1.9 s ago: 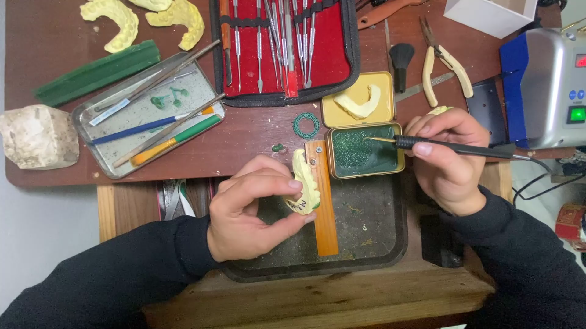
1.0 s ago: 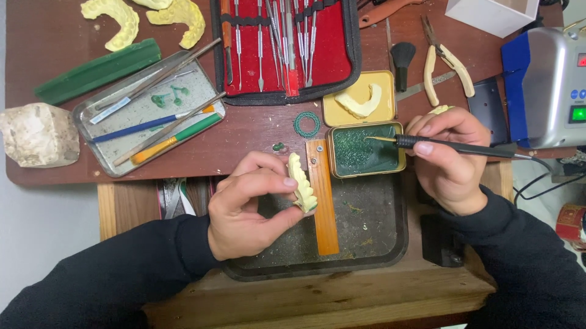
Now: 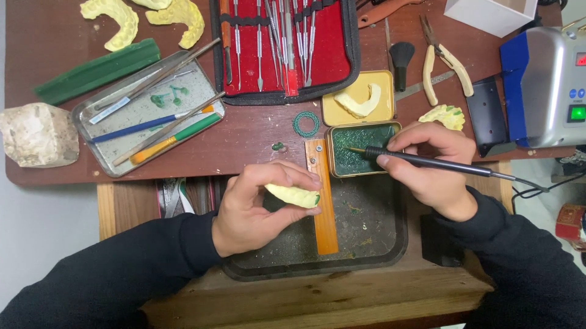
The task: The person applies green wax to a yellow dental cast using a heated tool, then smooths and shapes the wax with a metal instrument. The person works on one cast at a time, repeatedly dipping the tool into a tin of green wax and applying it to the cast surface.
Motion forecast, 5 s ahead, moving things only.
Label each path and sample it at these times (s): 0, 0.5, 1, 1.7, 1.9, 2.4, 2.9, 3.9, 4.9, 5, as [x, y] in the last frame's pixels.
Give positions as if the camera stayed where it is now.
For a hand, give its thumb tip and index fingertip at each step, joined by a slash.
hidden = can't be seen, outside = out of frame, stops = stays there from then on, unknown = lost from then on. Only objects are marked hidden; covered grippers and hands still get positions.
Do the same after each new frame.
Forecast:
black electric wax pen: [423, 161] [423, 161] [423, 161] [431, 162] [425, 190] [416, 196] stops
left hand: [318, 213]/[291, 183] [315, 209]/[293, 190] [319, 204]/[311, 183] [319, 206]/[303, 190] [319, 208]/[304, 193] [320, 208]/[303, 195] stops
right hand: [380, 154]/[391, 148] [380, 155]/[392, 149] [380, 154]/[392, 151] [389, 154]/[402, 149] [385, 192]/[399, 182] [374, 205]/[386, 191] stops

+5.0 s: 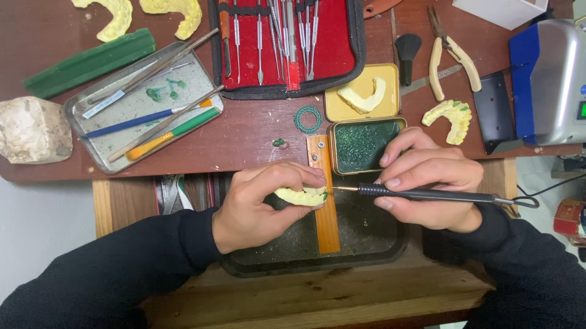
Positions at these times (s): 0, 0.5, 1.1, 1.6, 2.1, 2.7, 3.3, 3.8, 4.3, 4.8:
black electric wax pen: [418, 194] [421, 197] [416, 198] [416, 198] [416, 198] [418, 198] [417, 198] [418, 198] [451, 172] [452, 156]
left hand: [322, 207]/[302, 196] [319, 207]/[305, 204] [318, 204]/[301, 206] [319, 207]/[304, 207] [319, 206]/[304, 207] [318, 205]/[302, 206] [320, 207]/[303, 207] [319, 206]/[304, 206] [316, 212]/[289, 161] [305, 232]/[312, 160]
right hand: [375, 201]/[388, 187] [378, 206]/[392, 191] [374, 209]/[388, 193] [373, 208]/[388, 194] [374, 209]/[387, 193] [375, 209]/[388, 193] [374, 208]/[387, 194] [374, 208]/[389, 194] [423, 178]/[438, 162] [420, 156]/[439, 143]

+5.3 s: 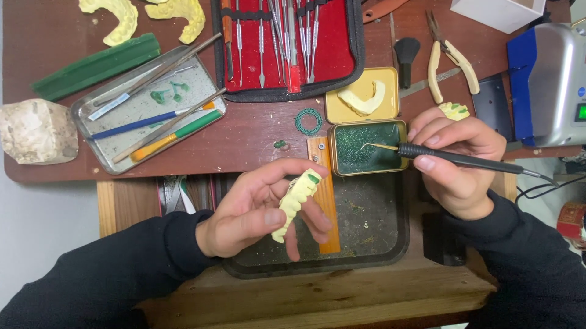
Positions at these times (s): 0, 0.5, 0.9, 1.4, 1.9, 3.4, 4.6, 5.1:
yellow dental cast with green wax spot: [296, 199] [289, 188] [289, 187] [315, 216] [309, 210] [318, 199] stops
black electric wax pen: [448, 158] [445, 158] [445, 157] [433, 163] [430, 163] [438, 179] [414, 193] [414, 194]
left hand: [282, 218]/[325, 172] [277, 192]/[331, 183] [275, 191]/[331, 188] [312, 244]/[329, 193] [300, 238]/[328, 186] [308, 207]/[324, 184] [314, 217]/[321, 185] [314, 217]/[321, 185]
right hand: [416, 159]/[434, 146] [415, 160]/[432, 147] [413, 160]/[431, 147] [389, 154]/[401, 150] [386, 153]/[399, 151] [403, 178]/[415, 165] [372, 203]/[388, 186] [370, 204]/[387, 187]

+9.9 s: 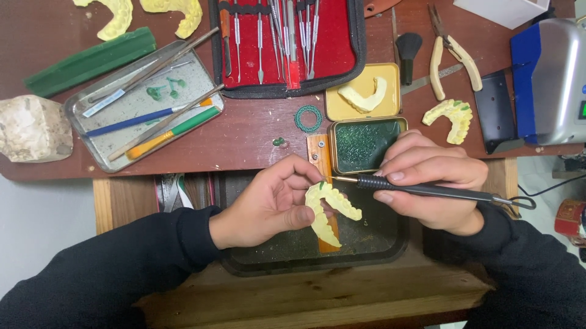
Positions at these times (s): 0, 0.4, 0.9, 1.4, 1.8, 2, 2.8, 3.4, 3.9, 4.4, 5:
yellow dental cast with green wax spot: [320, 199] [320, 199] [320, 199] [322, 189] [309, 181] [306, 176] [313, 183] stops
black electric wax pen: [416, 188] [416, 190] [417, 189] [426, 186] [442, 173] [448, 160] [435, 159] [434, 160] [437, 164] [410, 201] [407, 202]
left hand: [312, 214]/[320, 186] [312, 215]/[320, 186] [312, 215]/[320, 186] [303, 191]/[324, 179] [294, 174]/[324, 173] [282, 165]/[311, 152] [284, 172]/[314, 155] [308, 183]/[313, 171] [308, 180]/[309, 175] stops
right hand: [375, 194]/[392, 181] [373, 197]/[390, 182] [374, 195]/[392, 182] [387, 191]/[402, 175] [405, 173]/[421, 160] [411, 158]/[429, 146] [388, 150]/[401, 148] [388, 151]/[401, 149] [399, 156]/[411, 149] [366, 212]/[379, 197] [363, 215]/[377, 200]

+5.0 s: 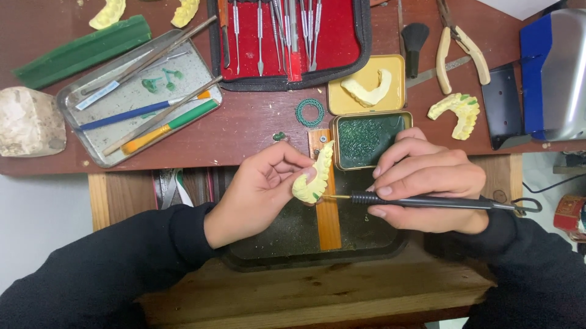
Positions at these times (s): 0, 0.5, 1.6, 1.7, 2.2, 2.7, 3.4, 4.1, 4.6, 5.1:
yellow dental cast with green wax spot: [315, 183] [315, 183] [315, 182] [315, 182] [315, 182] [315, 182] [315, 182] [316, 183] [314, 188] [326, 195]
black electric wax pen: [412, 200] [412, 201] [411, 201] [411, 201] [413, 200] [412, 200] [412, 201] [417, 197] [442, 186] [462, 151]
left hand: [312, 176]/[313, 172] [311, 175]/[313, 170] [311, 176]/[312, 171] [311, 176]/[312, 171] [311, 175]/[313, 170] [312, 175]/[313, 170] [312, 175]/[313, 170] [312, 175]/[315, 168] [308, 179]/[310, 163] [312, 202]/[314, 176]
right hand: [367, 213]/[381, 198] [367, 212]/[380, 198] [365, 213]/[380, 199] [366, 212]/[380, 200] [367, 212]/[380, 198] [366, 213]/[380, 199] [365, 211]/[380, 199] [373, 206]/[388, 190] [406, 190]/[421, 175] [429, 149]/[446, 136]

